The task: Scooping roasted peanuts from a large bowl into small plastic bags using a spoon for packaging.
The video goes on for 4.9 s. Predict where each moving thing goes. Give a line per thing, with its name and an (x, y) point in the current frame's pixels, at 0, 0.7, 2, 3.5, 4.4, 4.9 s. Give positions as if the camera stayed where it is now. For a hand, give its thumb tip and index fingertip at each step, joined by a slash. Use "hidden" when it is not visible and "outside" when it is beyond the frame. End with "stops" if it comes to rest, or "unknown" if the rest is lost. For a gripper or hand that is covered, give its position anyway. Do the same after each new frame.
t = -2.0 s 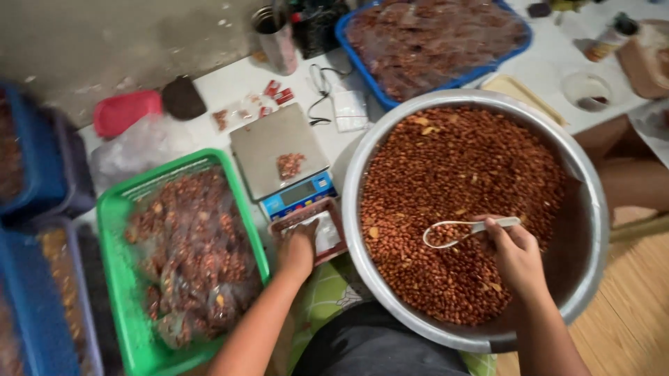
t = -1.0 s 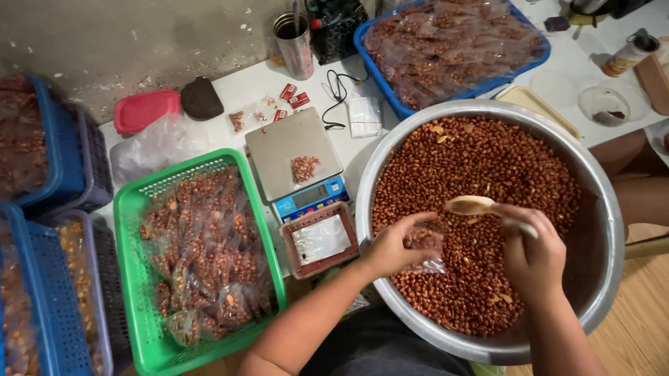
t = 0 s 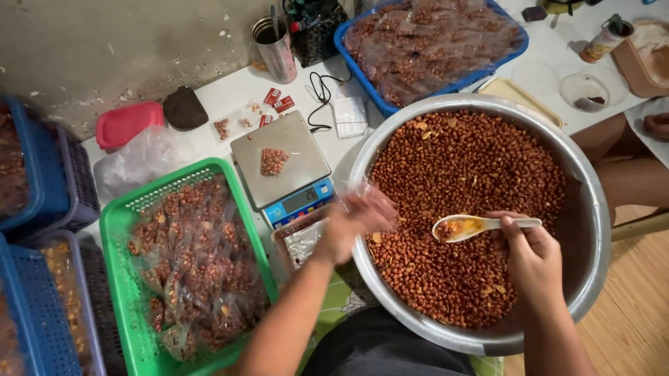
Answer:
white plastic spoon: (477, 225) (485, 217) hidden (453, 221) (493, 209) (482, 222)
small clear bag of peanuts: (370, 208) (387, 236) (272, 175) (272, 175) (289, 190) (240, 302)
small clear bag of peanuts: hidden hidden hidden (423, 246) (272, 153) (272, 153)
left hand: (374, 213)/(383, 196) (383, 228)/(396, 228) (310, 278)/(280, 254) (434, 262)/(431, 243) (295, 185)/(294, 181) (217, 299)/(229, 294)
right hand: (506, 219)/(489, 217) (520, 211)/(506, 206) unknown

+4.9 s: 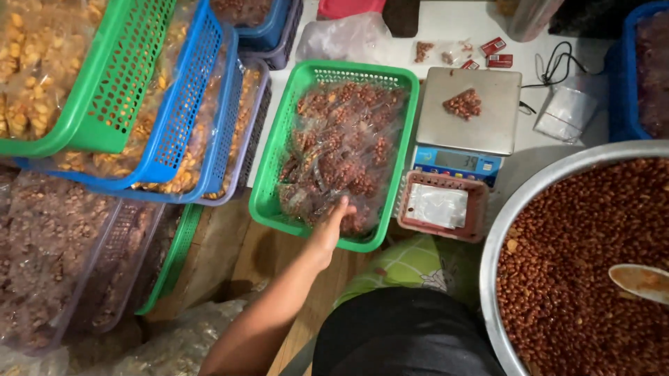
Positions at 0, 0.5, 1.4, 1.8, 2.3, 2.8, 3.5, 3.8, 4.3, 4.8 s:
white plastic spoon: (649, 330) (612, 328) outside outside outside outside (644, 349) (602, 336) outside outside
small clear bag of peanuts: (463, 104) (463, 104) (463, 104) (463, 104) (469, 109) (555, 257) (519, 142) (455, 109) (469, 111) (469, 111)
small clear bag of peanuts: hidden (447, 210) (562, 293) (564, 283) (445, 117) (465, 128) (465, 128) (460, 134) (594, 267) (589, 315)
left hand: (344, 198)/(349, 202) (438, 221)/(453, 215) (565, 309)/(567, 296) (553, 279)/(570, 280) (488, 145)/(487, 103) (552, 236)/(557, 238) (524, 146)/(529, 145) (472, 137)/(471, 126) (581, 274)/(606, 270) (578, 335)/(608, 310)

